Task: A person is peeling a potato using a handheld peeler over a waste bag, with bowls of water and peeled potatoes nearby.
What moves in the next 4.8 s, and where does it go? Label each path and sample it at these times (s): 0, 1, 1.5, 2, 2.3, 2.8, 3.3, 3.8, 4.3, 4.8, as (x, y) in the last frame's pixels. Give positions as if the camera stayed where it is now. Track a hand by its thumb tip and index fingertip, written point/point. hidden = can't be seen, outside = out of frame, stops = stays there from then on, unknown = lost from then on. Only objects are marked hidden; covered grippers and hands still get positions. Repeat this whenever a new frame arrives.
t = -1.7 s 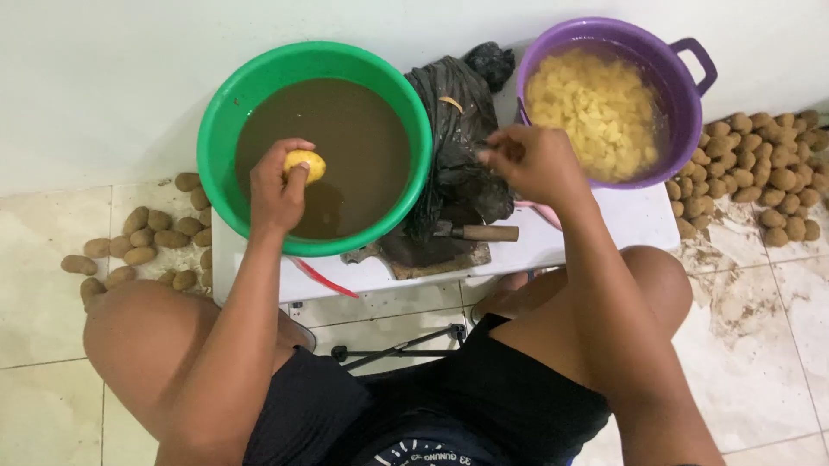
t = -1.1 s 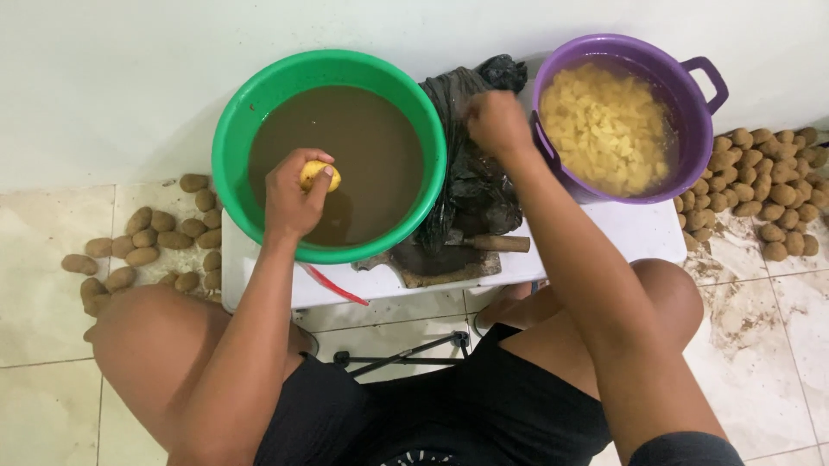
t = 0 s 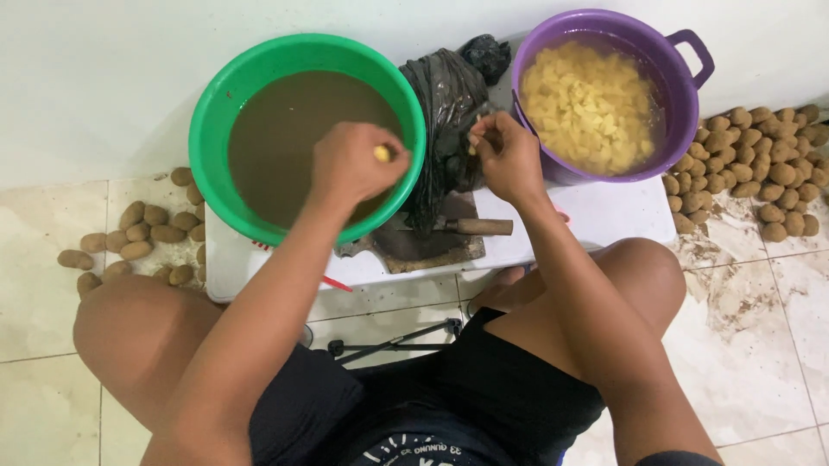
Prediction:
yellow potato: (382, 154) (425, 153) (403, 164) (421, 147) (431, 138) (420, 122) (406, 117) (409, 113) (371, 125) (417, 149)
black plastic waste bag: (444, 140) (452, 133) (460, 150) (451, 159) (455, 149) (457, 150) (451, 151) (449, 148) (449, 159) (453, 157)
left hand: (406, 155)/(399, 156) (454, 155)/(448, 152) (436, 170)/(440, 165) (435, 152)/(430, 149) (451, 128)/(448, 126) (447, 106)/(439, 115) (435, 98)/(431, 108) (439, 87)/(440, 93) (394, 105)/(396, 110) (439, 136)/(431, 109)
right hand: (477, 138)/(478, 132) (477, 162)/(481, 161) (479, 255)/(469, 257) (468, 191)/(463, 194) (489, 142)/(489, 140) (453, 216)/(438, 208) (447, 191)/(473, 192) (404, 287)/(389, 225) (464, 193)/(476, 183) (486, 172)/(498, 118)

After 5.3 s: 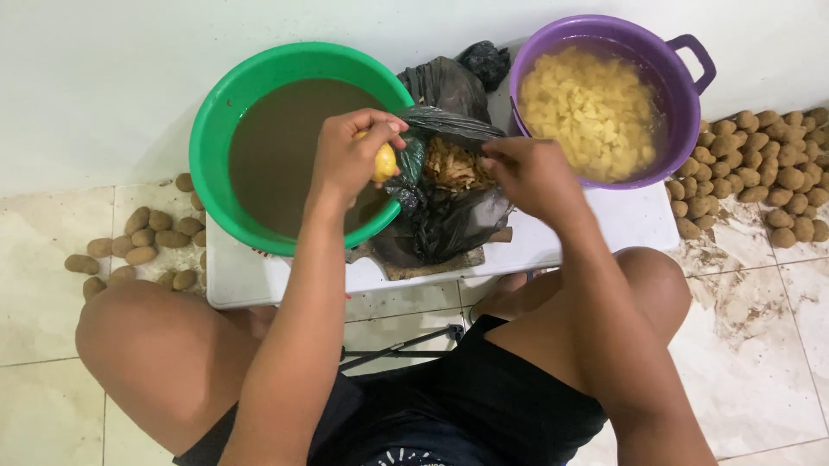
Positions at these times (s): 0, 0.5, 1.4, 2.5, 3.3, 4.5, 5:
yellow potato: (381, 159) (416, 170) (429, 173) (446, 151) (446, 142) (446, 137) (449, 135)
pink peeler: hidden (533, 208) (522, 198) (476, 120) (483, 120) (507, 107) (508, 108)
left hand: (396, 126)/(402, 127) (422, 182)/(414, 147) (425, 176)/(427, 149) (433, 151)/(446, 137) (435, 149)/(446, 123) (438, 128)/(460, 114) (437, 121)/(464, 107)
right hand: (488, 165)/(482, 152) (536, 220)/(552, 214) (539, 209)/(540, 193) (464, 174)/(468, 135) (459, 173)/(467, 136) stops

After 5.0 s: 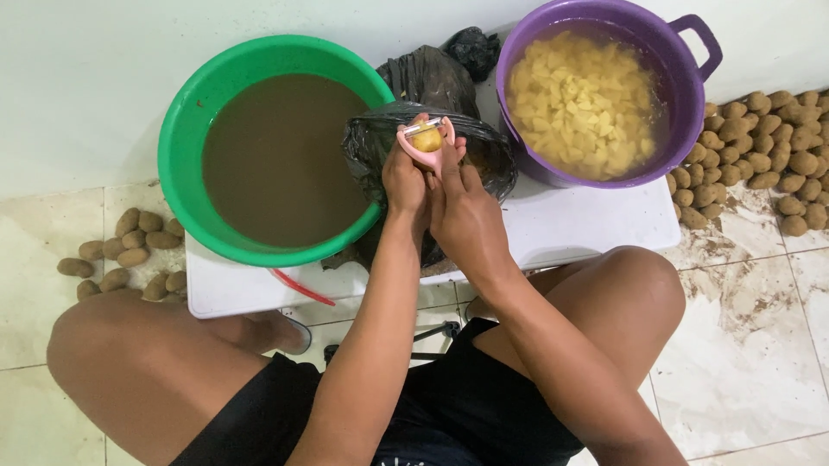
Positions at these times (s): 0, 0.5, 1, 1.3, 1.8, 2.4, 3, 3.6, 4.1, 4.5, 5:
yellow potato: (425, 140) (422, 137) (422, 137) (421, 137) (419, 139) (426, 142) (420, 141) (416, 139) (410, 135) stops
pink peeler: (433, 154) (431, 156) (431, 160) (431, 161) (431, 164) (438, 164) (434, 168) (432, 169) (430, 174) stops
left hand: (412, 125)/(441, 109) (416, 126)/(447, 111) (403, 126)/(429, 109) (401, 130)/(427, 113) (392, 130)/(417, 115) (408, 132)/(438, 126) (416, 142)/(395, 127) (389, 130)/(392, 124) (383, 107)/(428, 121) (384, 116)/(417, 115) (380, 123)/(410, 119)
right hand: (434, 181)/(445, 141) (437, 184)/(446, 143) (438, 188)/(448, 146) (438, 189)/(446, 146) (436, 189)/(444, 147) (443, 186)/(450, 147) (440, 192)/(447, 153) (439, 195)/(445, 154) (439, 200)/(444, 163) stops

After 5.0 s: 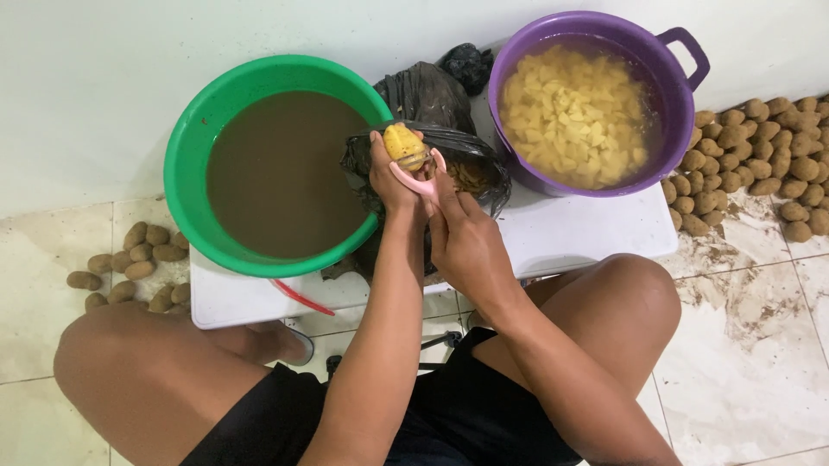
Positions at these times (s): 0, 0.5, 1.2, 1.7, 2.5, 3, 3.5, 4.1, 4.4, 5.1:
yellow potato: (404, 146) (403, 148) (397, 147) (402, 146) (383, 141) (396, 161) (415, 164) (415, 164) (413, 163) (405, 153)
pink peeler: (426, 185) (427, 187) (452, 190) (503, 168) (467, 152) (481, 192) (440, 166) (432, 166) (431, 165) (424, 170)
left hand: (376, 135)/(405, 131) (376, 139)/(401, 134) (419, 141)/(396, 126) (440, 145)/(399, 125) (395, 128)/(384, 111) (382, 150)/(398, 135) (387, 148)/(416, 132) (388, 147)/(417, 136) (387, 143)/(418, 132) (380, 139)/(409, 125)
right hand: (438, 209)/(440, 170) (439, 210)/(441, 173) (459, 208)/(453, 172) (507, 185)/(511, 152) (470, 166)/(481, 134) (500, 213)/(493, 180) (445, 185)/(448, 149) (436, 188)/(441, 154) (438, 191)/(440, 155) (432, 196)/(434, 160)

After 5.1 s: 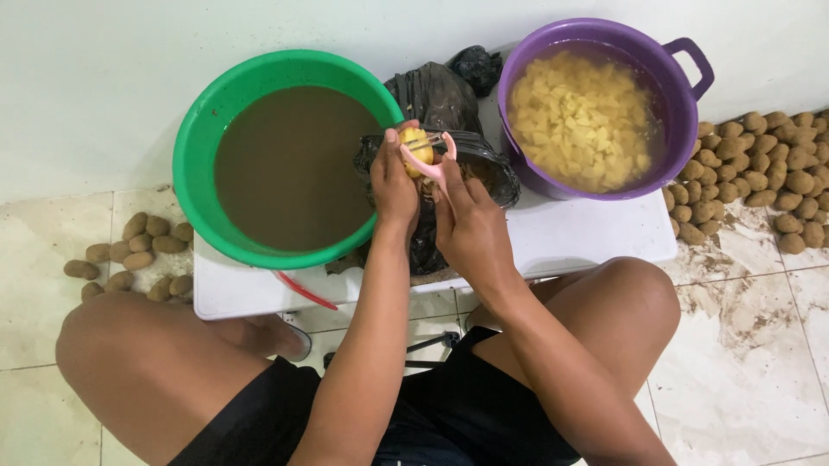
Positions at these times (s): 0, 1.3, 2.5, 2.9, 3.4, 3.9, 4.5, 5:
yellow potato: (416, 151) (421, 141) (409, 139) (405, 144) (401, 147) (393, 147) (418, 151) (425, 159)
pink peeler: (435, 168) (451, 170) (440, 177) (438, 179) (437, 187) (455, 190) (500, 171) (451, 174)
left hand: (393, 136)/(421, 124) (404, 128)/(417, 116) (376, 133)/(402, 122) (371, 140)/(397, 133) (364, 148)/(387, 133) (420, 136)/(383, 124) (394, 128)/(420, 121) (404, 138)/(433, 132)
right hand: (442, 194)/(445, 158) (458, 194)/(462, 160) (449, 203)/(452, 165) (445, 204)/(446, 168) (442, 208)/(442, 174) (458, 212)/(453, 178) (503, 190)/(504, 156) (457, 197)/(461, 163)

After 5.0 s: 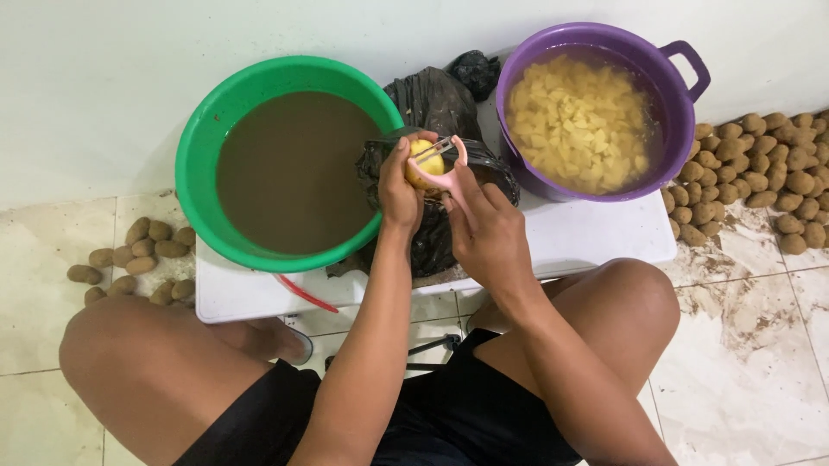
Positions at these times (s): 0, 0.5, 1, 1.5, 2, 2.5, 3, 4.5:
yellow potato: (424, 162) (422, 162) (420, 158) (404, 149) (406, 153) (410, 158) (413, 159) (424, 160)
pink peeler: (449, 177) (448, 183) (446, 183) (449, 184) (461, 181) (492, 172) (497, 167) (472, 160)
left hand: (403, 141)/(432, 135) (399, 140)/(431, 139) (396, 134)/(430, 133) (381, 127)/(411, 122) (428, 154)/(417, 133) (442, 159)/(424, 141) (448, 158)/(432, 143) (405, 147)/(427, 130)
right hand: (455, 200)/(459, 166) (455, 206)/(457, 172) (452, 207)/(455, 176) (456, 208)/(456, 173) (471, 205)/(467, 167) (495, 199)/(495, 160) (500, 190)/(504, 152) (485, 184)/(481, 155)

